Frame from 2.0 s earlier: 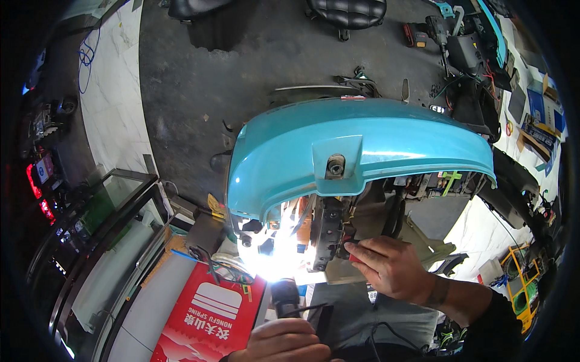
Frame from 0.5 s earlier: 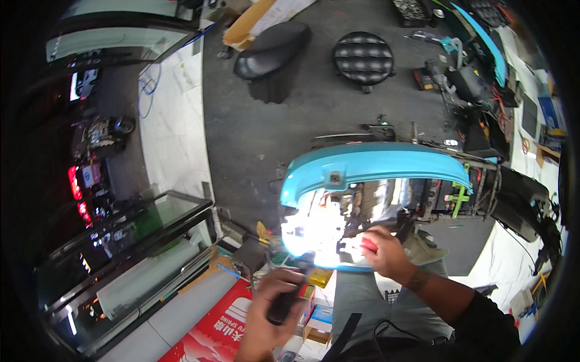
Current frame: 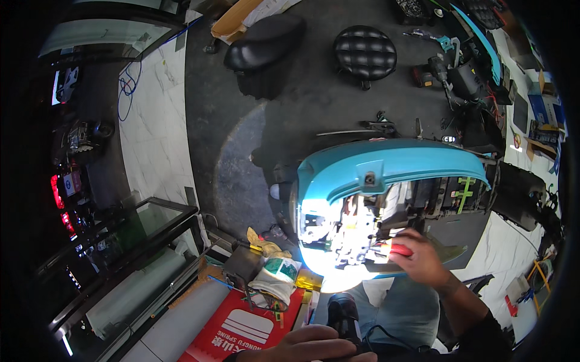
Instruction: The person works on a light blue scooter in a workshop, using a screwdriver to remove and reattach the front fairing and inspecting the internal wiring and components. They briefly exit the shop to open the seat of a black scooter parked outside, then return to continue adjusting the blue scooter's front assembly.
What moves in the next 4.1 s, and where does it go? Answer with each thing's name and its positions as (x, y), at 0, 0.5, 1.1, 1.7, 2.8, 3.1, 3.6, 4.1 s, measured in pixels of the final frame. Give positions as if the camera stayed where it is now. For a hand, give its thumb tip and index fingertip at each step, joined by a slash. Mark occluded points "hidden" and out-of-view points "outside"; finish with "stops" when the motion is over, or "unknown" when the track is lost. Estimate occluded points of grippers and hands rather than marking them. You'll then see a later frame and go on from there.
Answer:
black flashlight: (344, 321) (314, 324) (373, 318) stops
left hand: outside (325, 348)/(337, 339) (292, 314)/(291, 293) (278, 229)/(300, 226) (286, 226)/(302, 228) (308, 250)/(289, 218) (307, 241)/(285, 217) (298, 248)/(288, 228)
right hand: (391, 259)/(390, 243) (391, 261)/(391, 247) (393, 264)/(393, 249) (396, 265)/(397, 251) (400, 262)/(393, 257) (398, 260)/(393, 254) (395, 263)/(388, 255) (394, 265)/(385, 255)

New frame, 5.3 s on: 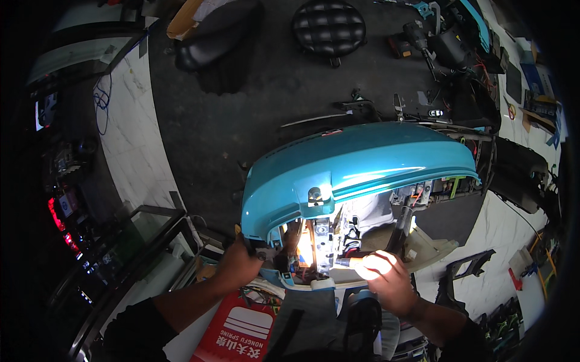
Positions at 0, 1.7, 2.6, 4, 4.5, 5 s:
red-handled screwdriver: (357, 262) (364, 263) (365, 262) (367, 263) (369, 268) (362, 262)
left hand: (265, 252)/(254, 238) (269, 255)/(264, 237) (269, 252)/(264, 236) (271, 252)/(265, 238) (270, 250)/(262, 237) (274, 246)/(266, 234)
right hand: (371, 278)/(359, 267) (367, 266)/(374, 247) (367, 272)/(366, 263) (373, 269)/(374, 253) (365, 269)/(365, 260) (365, 272)/(358, 266)

